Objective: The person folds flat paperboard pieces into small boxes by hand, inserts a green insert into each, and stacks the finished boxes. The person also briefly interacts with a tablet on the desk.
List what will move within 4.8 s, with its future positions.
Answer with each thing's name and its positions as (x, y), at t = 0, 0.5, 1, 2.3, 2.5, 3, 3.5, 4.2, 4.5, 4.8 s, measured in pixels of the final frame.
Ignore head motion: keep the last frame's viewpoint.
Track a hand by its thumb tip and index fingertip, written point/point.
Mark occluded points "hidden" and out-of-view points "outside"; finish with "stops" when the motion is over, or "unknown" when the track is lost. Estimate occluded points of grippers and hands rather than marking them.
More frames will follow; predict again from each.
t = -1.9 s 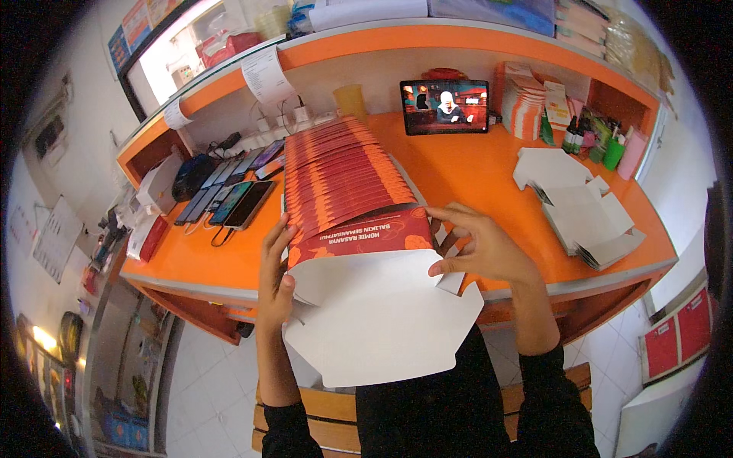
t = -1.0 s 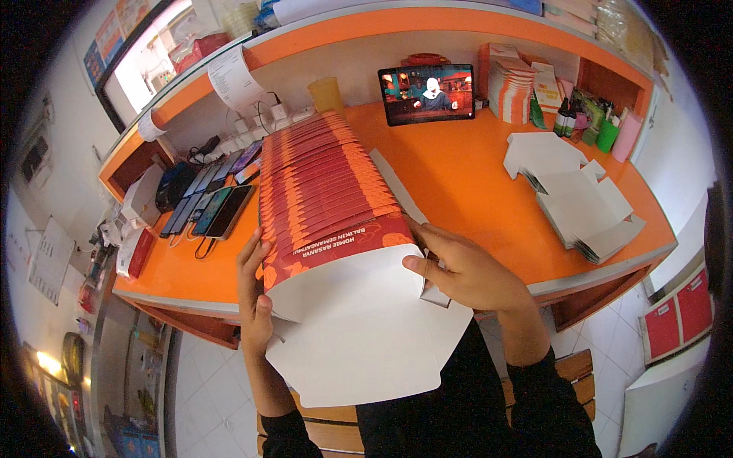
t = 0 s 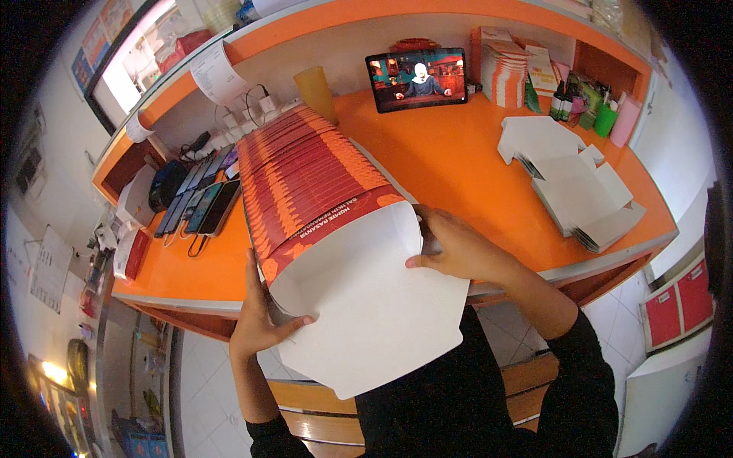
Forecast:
red and green paperboard box: (361, 289) (359, 276) (357, 276) (345, 269) stops
red and green paperboard box: (570, 179) (570, 179) (570, 179) (568, 183) (579, 179) (597, 155) (588, 127) (594, 211) (573, 203) (570, 207)
left hand: (312, 322)/(249, 249) (296, 289)/(250, 228) (274, 272)/(267, 242) (334, 337)/(248, 278) (517, 370)/(541, 313) (585, 181)/(581, 174) (600, 203)/(613, 188) (572, 239)/(570, 219) (552, 238)/(549, 227) (566, 237)/(531, 187)
right hand: (411, 263)/(409, 212) (402, 209)/(387, 161) (392, 194)/(375, 179) (634, 205)/(642, 205) (646, 191)/(651, 194) (621, 236)/(623, 219) (584, 265)/(617, 201) (635, 190)/(636, 155) (583, 204)/(574, 192) (589, 211)/(584, 206)

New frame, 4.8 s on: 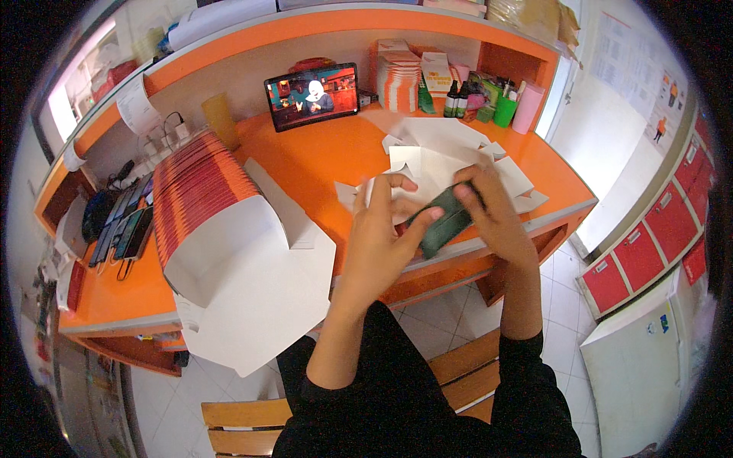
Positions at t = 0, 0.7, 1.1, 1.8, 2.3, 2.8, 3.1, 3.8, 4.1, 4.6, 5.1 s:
red and green paperboard box: (426, 183) (420, 179) (425, 187) (419, 190) (424, 225) (411, 225) (388, 225) (255, 311) (282, 313) (244, 308) (236, 311)
left hand: (432, 213)/(394, 174) (445, 228)/(445, 219) (445, 204)/(443, 195) (452, 202)/(454, 188) (376, 157)/(387, 130) (453, 236)/(461, 229) (506, 309)/(513, 269) (228, 333)/(180, 289) (169, 350)/(160, 279) (211, 333)/(156, 256) (206, 326)/(171, 253)
right hand: (461, 186)/(458, 183) (480, 178)/(478, 157) (477, 197)/(488, 179) (460, 218)/(473, 180) (451, 280)/(462, 245) (456, 251)/(494, 211) (489, 244)/(560, 165) (309, 238)/(285, 188) (330, 224)/(301, 171) (291, 247)/(286, 194) (290, 269)/(279, 212)

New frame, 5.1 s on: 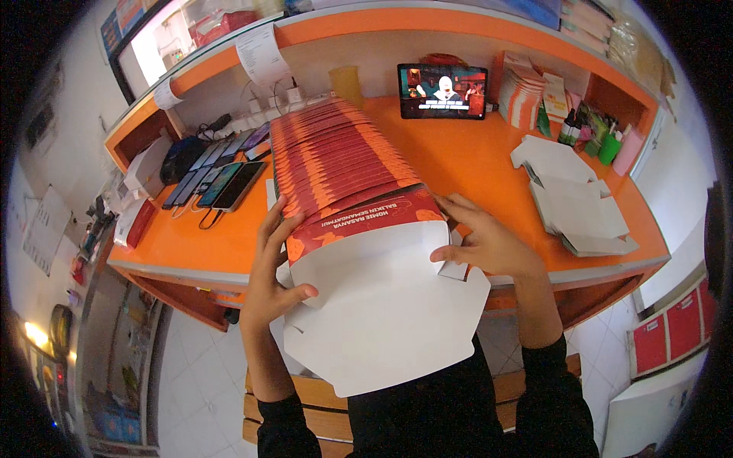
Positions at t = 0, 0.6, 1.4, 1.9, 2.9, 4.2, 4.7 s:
red and green paperboard box: (380, 292) (380, 291) (376, 287) (380, 272) (381, 265) stops
red and green paperboard box: (573, 197) (573, 197) (573, 197) (573, 197) (564, 198) (551, 167) (533, 134)
left hand: (329, 301)/(300, 214) (335, 330)/(275, 226) (326, 317)/(274, 234) (327, 290)/(281, 209) (415, 391)/(408, 354) (578, 175)/(586, 174) (620, 224)/(621, 205)
right hand: (434, 260)/(431, 201) (434, 267)/(432, 245) (430, 263)/(435, 219) (433, 220)/(423, 168) (602, 209)/(616, 203) (589, 270)/(599, 227) (645, 240)/(643, 199)

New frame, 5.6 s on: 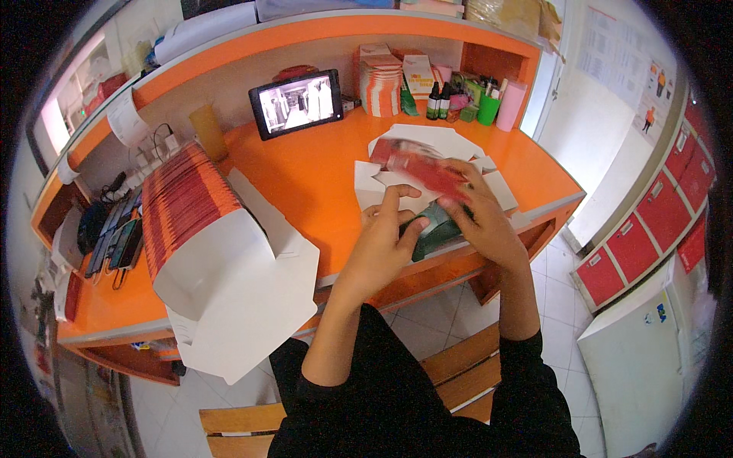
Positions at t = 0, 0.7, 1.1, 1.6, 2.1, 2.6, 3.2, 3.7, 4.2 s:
red and green paperboard box: (415, 189) (437, 142) (424, 173) (408, 191) (399, 200) (395, 197) (393, 261) (348, 194) (376, 218)
left hand: (427, 223)/(413, 195) (435, 229)/(422, 185) (435, 225)/(423, 174) (433, 208)/(430, 209) (432, 202)/(435, 203) (393, 167)/(394, 154) (359, 144)/(393, 141) (482, 209)/(491, 193) (524, 313)/(549, 251)
right hand: (441, 204)/(438, 186) (556, 144)/(544, 120) (475, 200)/(479, 168) (464, 188)/(477, 175) (458, 197)/(470, 173) (411, 249)/(423, 234) (440, 306)/(460, 270) (472, 240)/(498, 217) (545, 248)/(593, 219)

